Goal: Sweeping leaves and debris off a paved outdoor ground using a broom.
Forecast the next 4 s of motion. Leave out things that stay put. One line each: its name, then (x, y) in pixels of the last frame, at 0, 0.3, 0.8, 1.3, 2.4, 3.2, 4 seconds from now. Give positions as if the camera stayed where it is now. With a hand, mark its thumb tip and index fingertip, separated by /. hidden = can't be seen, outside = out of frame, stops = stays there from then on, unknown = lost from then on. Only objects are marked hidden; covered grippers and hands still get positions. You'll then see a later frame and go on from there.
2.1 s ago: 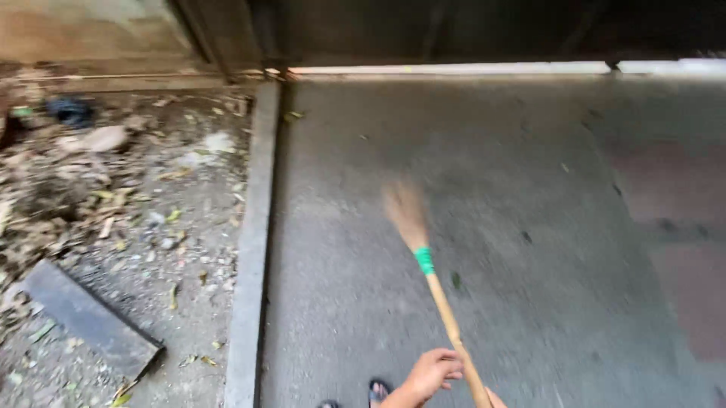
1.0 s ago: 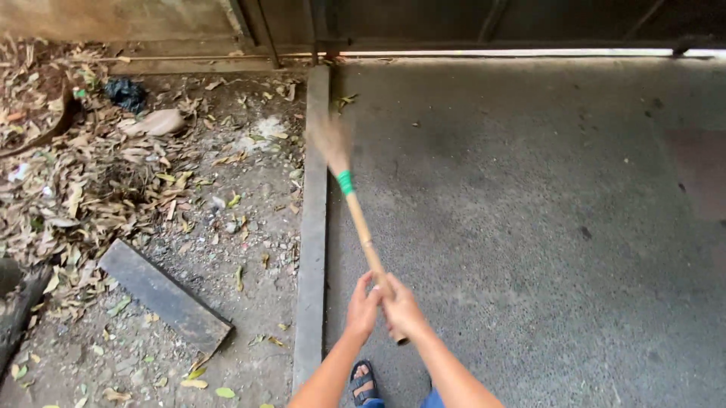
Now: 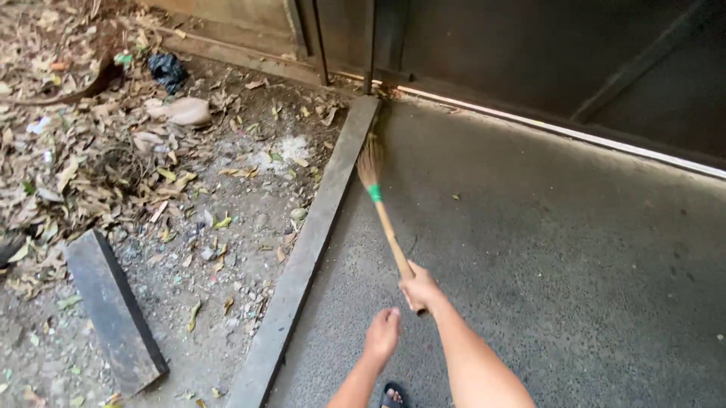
straw broom with bamboo handle and green band: (381, 212) (343, 168) (395, 198) (320, 169) (386, 178) (413, 134) (400, 161)
left hand: (396, 311)/(398, 318) (363, 246)/(373, 248) (407, 265)/(411, 268) (345, 216)/(355, 228) (406, 244)/(401, 248) (414, 196)/(414, 204) (411, 171)/(415, 183)
right hand: (405, 287)/(408, 259) (383, 260)/(387, 233) (400, 274)/(403, 256) (362, 297)/(370, 260) (400, 276)/(406, 248) (404, 204)/(410, 185) (448, 260)/(450, 232)

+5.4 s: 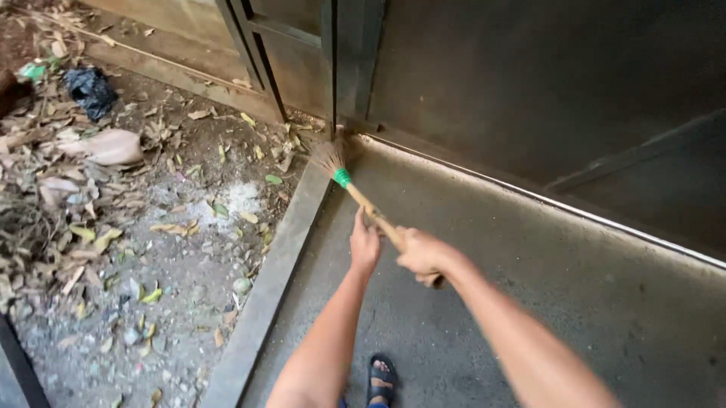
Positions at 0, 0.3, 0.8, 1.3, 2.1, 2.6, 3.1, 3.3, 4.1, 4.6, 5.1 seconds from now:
straw broom with bamboo handle and green band: (358, 197) (364, 232) (509, 245) (376, 205) (397, 219) (337, 231) (287, 261) (196, 305) (187, 339) outside outside
left hand: (375, 224)/(366, 206) (431, 255)/(415, 259) (539, 291)/(554, 279) (438, 244)/(432, 244) (445, 280)/(440, 270) (381, 260)/(377, 259) (334, 286)/(334, 277) (287, 313)/(280, 304) (271, 367)/(281, 364) outside outside
right hand: (405, 259)/(398, 234) (495, 307)/(434, 273) (596, 364)/(596, 323) (568, 335)/(546, 311) (525, 383)/(510, 358) (432, 333)/(426, 310) (356, 371)/(349, 350) (334, 375)/(324, 359) outside outside outside

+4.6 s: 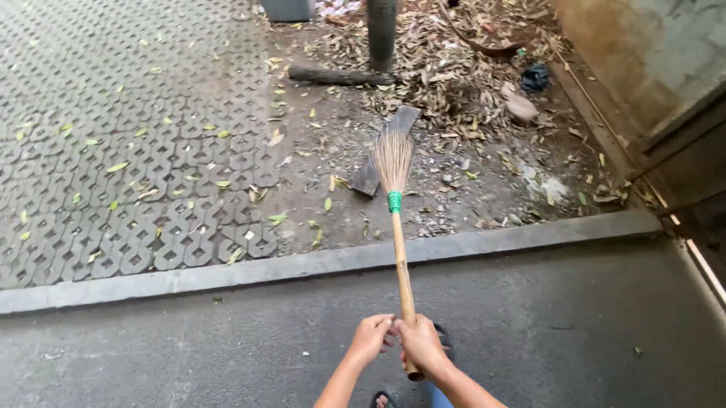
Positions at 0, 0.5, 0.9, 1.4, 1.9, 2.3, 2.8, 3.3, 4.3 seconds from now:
straw broom with bamboo handle and green band: (398, 230) (305, 218) (202, 194) (78, 241) (40, 256) outside outside outside outside
left hand: (388, 322)/(394, 318) (305, 289)/(312, 291) (225, 254)/(234, 251) (111, 300)/(126, 286) outside/(18, 334) outside outside outside outside
right hand: (398, 322)/(401, 331) (296, 290)/(301, 300) (236, 277)/(248, 273) (87, 318)/(98, 330) (22, 335)/(21, 345) outside outside outside outside

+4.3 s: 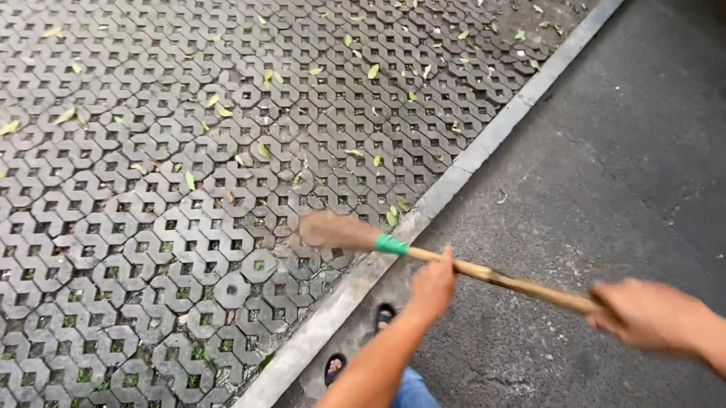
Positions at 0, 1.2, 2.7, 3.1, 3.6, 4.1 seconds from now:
straw broom with bamboo handle and green band: (429, 256) (366, 201) (298, 122) (291, 53) (272, 64) (318, 80)
left hand: (452, 269)/(446, 246) (278, 248)/(274, 252) (218, 158)/(230, 145) (198, 129)/(196, 130) (218, 115)/(216, 123) (225, 110)/(230, 112)
right hand: (585, 323)/(598, 316) (322, 225)/(321, 228) (262, 150)/(273, 147) (237, 101)/(261, 98) (241, 99)/(258, 94) (273, 110)/(281, 112)

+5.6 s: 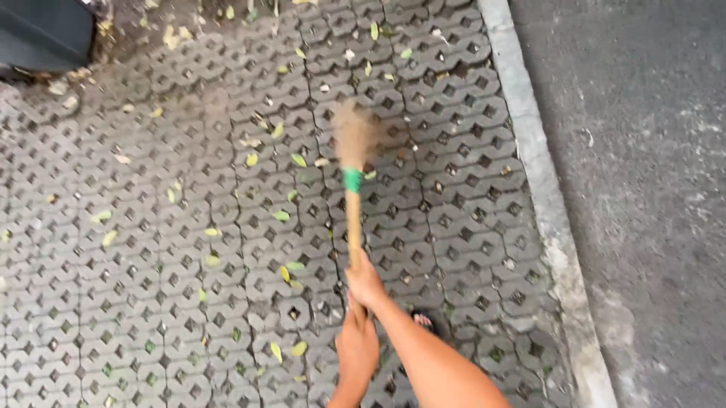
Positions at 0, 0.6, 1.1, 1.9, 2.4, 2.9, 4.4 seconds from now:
straw broom with bamboo handle and green band: (353, 204) (383, 251) (349, 241) (244, 280) (490, 348) (570, 273) (359, 202)
left hand: (371, 313)/(362, 306) (350, 350)/(347, 344) (318, 393)/(315, 358) outside/(330, 391) outside (505, 360)/(491, 365) (358, 376)/(347, 357)
right hand: (348, 268)/(353, 248) (362, 298)/(369, 287) (325, 319)/(336, 301) (288, 369)/(292, 335) (435, 384)/(447, 370) (514, 306)/(520, 306) (337, 303)/(361, 277)

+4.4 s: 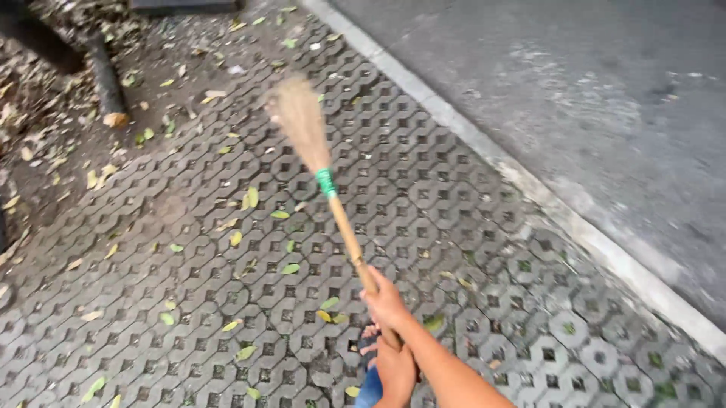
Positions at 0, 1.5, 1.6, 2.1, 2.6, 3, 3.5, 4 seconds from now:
straw broom with bamboo handle and green band: (337, 209) (462, 397) (461, 407) (449, 371) (410, 361) (509, 374) (464, 365) (489, 374)
left hand: (408, 335)/(391, 333) outside outside outside outside outside outside outside
right hand: (361, 294)/(367, 266) outside outside outside outside/(409, 403) outside outside outside

